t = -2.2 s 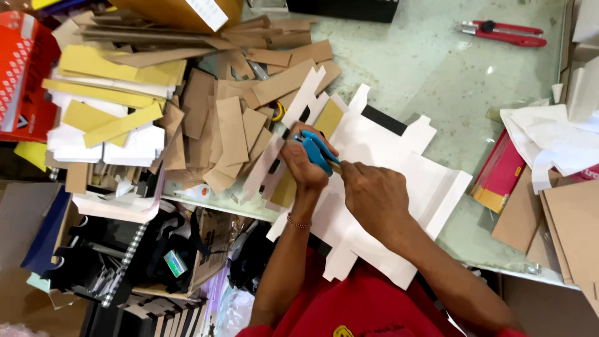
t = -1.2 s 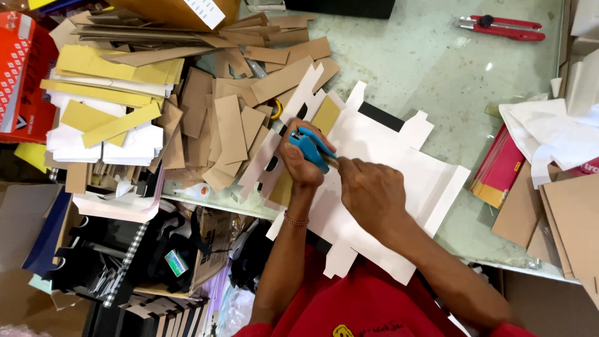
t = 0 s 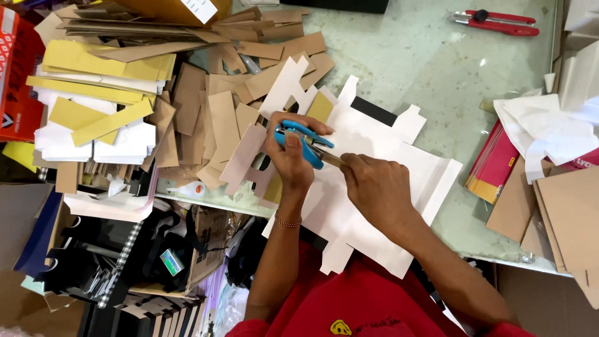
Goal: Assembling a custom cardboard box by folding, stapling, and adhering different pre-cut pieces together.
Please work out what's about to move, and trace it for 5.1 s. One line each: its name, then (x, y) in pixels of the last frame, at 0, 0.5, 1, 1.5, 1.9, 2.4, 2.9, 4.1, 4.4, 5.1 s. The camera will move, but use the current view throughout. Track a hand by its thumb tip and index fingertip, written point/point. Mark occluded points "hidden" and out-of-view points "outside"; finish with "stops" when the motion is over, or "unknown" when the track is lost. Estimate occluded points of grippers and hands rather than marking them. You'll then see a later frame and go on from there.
blue stapler: (303, 143) (289, 154) (301, 157) (303, 168) (303, 169) (304, 169) (303, 170) (311, 175) (306, 183) (310, 185)
gold cardboard divider strip: (333, 160) (331, 161) (331, 168) (326, 171) (326, 174) (327, 174) (328, 176) (330, 183) (331, 185) (334, 186)
left hand: (287, 134)/(306, 128) (288, 153)/(295, 133) (310, 147)/(309, 143) (308, 175)/(313, 159) (308, 176)/(314, 162) (309, 174)/(314, 162) (302, 182)/(313, 160) (323, 171)/(330, 164) (308, 192)/(313, 169) (317, 193)/(323, 169)
right hand: (348, 165)/(346, 163) (354, 174)/(345, 168) (348, 181)/(340, 176) (340, 183)/(334, 178) (340, 188)/(335, 181) (344, 188)/(335, 180) (348, 194)/(335, 183) (344, 189)/(337, 187) (344, 198)/(337, 190) (342, 196)/(338, 190)

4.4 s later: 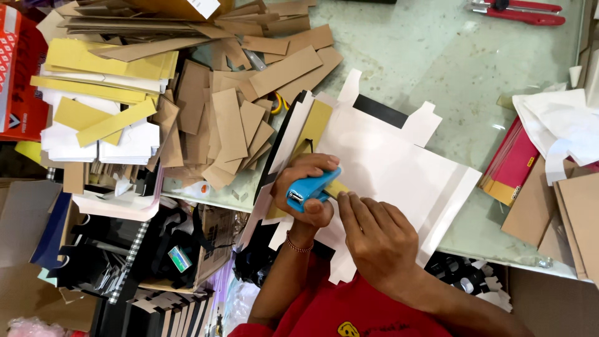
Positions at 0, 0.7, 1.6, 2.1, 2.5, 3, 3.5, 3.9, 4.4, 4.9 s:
blue stapler: (310, 189) (315, 193) (313, 195) (318, 197) (324, 182) (310, 217) (294, 224) (205, 271) (116, 255) (255, 189)
gold cardboard divider strip: (337, 189) (340, 190) (340, 193) (339, 196) (341, 188) (363, 169) (356, 166) (359, 163) (380, 174) (367, 176)
left hand: (312, 201)/(318, 174) (322, 203)/(329, 174) (317, 212)/(325, 178) (330, 205)/(335, 180) (340, 190)/(342, 166) (338, 237)/(328, 198) (307, 243)/(318, 218) (184, 281)/(202, 239) (104, 246)/(100, 222) (253, 205)/(247, 178)
right hand: (351, 203)/(343, 194) (348, 201)/(344, 194) (349, 207)/(344, 199) (346, 208)/(343, 199) (348, 196)/(347, 191) (376, 178)/(367, 178) (369, 180)/(363, 176) (368, 171)/(364, 161) (380, 181)/(374, 164) (375, 192)/(369, 176)

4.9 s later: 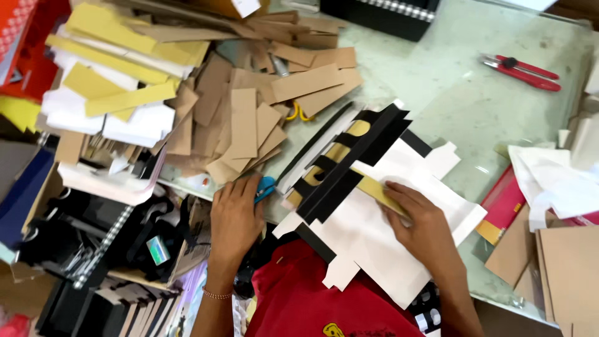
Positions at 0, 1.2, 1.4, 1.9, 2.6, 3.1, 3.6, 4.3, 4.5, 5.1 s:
blue stapler: (264, 188) (254, 200) stops
white and black die-cut box blank: (374, 201) (383, 197) (382, 195) (380, 195) (377, 196) (377, 195) (382, 196) (382, 189) (382, 172) (391, 150)
gold cardboard divider strip: (379, 193) (365, 181) (363, 178) (364, 179) (374, 180) (374, 174) (381, 179) (386, 173) (392, 164) (397, 141)
left hand: (260, 203)/(260, 176) (342, 143)/(359, 138) (338, 148)/(348, 140) (325, 155)/(332, 152) (321, 153)/(340, 133) (299, 184)/(323, 145) (320, 162)/(334, 160) (296, 132)/(317, 137) (291, 148)/(313, 145) (321, 187)/(333, 173)
right hand: (384, 209)/(381, 194) (383, 194)/(381, 191) (382, 192)/(380, 189) (381, 196)/(381, 190) (383, 201)/(383, 192) (381, 193)/(385, 191) (392, 203)/(402, 178) (410, 207)/(421, 175) (406, 206)/(418, 182) (369, 235)/(369, 222)

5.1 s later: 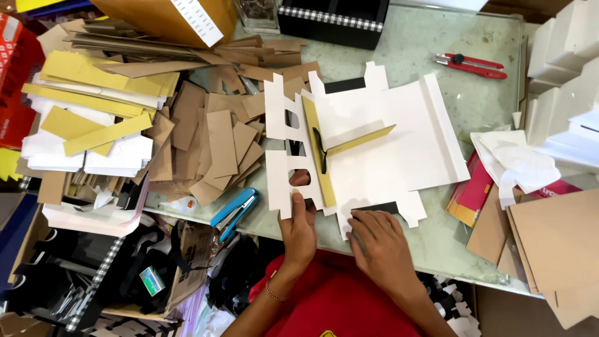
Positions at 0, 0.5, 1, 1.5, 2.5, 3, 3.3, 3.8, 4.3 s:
white and black die-cut box blank: (358, 150) (363, 171) (354, 173) (355, 195) (344, 192) (344, 193) (347, 190) (349, 192) (345, 186)
gold cardboard divider strip: (360, 140) (369, 163) (361, 162) (346, 179) (364, 187) stops
left hand: (296, 193)/(306, 179) (271, 166)/(290, 163) (297, 92)/(296, 99) (335, 122)/(335, 134) (357, 143)/(345, 101) (358, 152)/(345, 107) (365, 144)/(354, 87) (368, 137)/(366, 116) (317, 139)/(310, 114)
right hand: (350, 233)/(348, 220) (443, 195)/(457, 182) (409, 221)/(415, 208) (382, 241)/(383, 231) (376, 235)/(382, 232) (376, 233)/(382, 232) stops

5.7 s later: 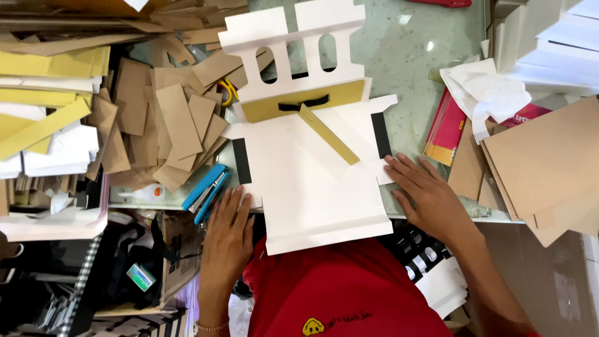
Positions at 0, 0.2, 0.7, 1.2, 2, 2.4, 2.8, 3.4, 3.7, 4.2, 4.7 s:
white and black die-cut box blank: (311, 154) (315, 170) (302, 207) (290, 185) (317, 168) (312, 159) (320, 138) (311, 119) (316, 117) (311, 115) (363, 104)
gold cardboard divider strip: (328, 135) (328, 135) (328, 135) (328, 135) (328, 135) (328, 135) (328, 135) (328, 135) (328, 135) (338, 123) (324, 122)
left hand: (249, 221)/(249, 196) (258, 231)/(250, 203) (249, 228)/(243, 208) (246, 201)/(242, 201) (234, 201)/(223, 190) (236, 194)/(234, 187) (244, 202)/(240, 184) (248, 184)/(244, 178) (248, 185)/(250, 180) (251, 177)/(248, 173) (289, 169)/(281, 151)
right hand: (395, 191)/(384, 167) (392, 215)/(387, 188) (388, 226)/(385, 214) (386, 202)/(383, 191) (401, 210)/(414, 192) (397, 196)/(402, 188) (394, 201)/(400, 185) (396, 173)/(395, 168) (386, 181)/(389, 172) (355, 154)/(353, 141) (349, 167)/(349, 149)

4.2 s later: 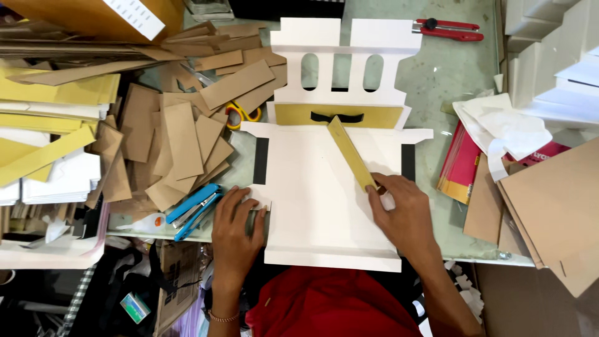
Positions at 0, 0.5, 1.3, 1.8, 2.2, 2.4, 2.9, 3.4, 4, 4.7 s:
white and black die-cut box blank: (334, 159) (394, 154) (385, 159) (331, 154) (331, 154) (331, 154) (331, 154) (339, 151) (339, 143) (307, 153)
gold cardboard divider strip: (352, 154) (340, 156) (341, 160) (305, 150) (292, 133) (293, 132) (297, 138) (300, 146) (302, 145) (291, 145)
brown rectangular cardboard sheet: (557, 206) (557, 206) (597, 200) (558, 209) (353, 218) (355, 199) (345, 165) (338, 163) (337, 162) (334, 160)
left hand: (261, 209)/(258, 204) (302, 203)/(294, 184) (344, 205)/(321, 173) (281, 172)/(285, 170) (261, 134)/(265, 137) (261, 136)/(267, 137) (270, 149)/(271, 139) (303, 215)/(275, 141) (294, 205)/(284, 153) (293, 197)/(269, 156)
right hand: (371, 188)/(368, 175) (366, 204)/(365, 184) (576, 230)/(570, 229) (562, 310)/(581, 281) (414, 247)/(389, 249) (410, 218)/(393, 223) (414, 172)/(392, 152) (417, 170)/(392, 147) (384, 200)/(389, 162) (376, 198)/(383, 166)

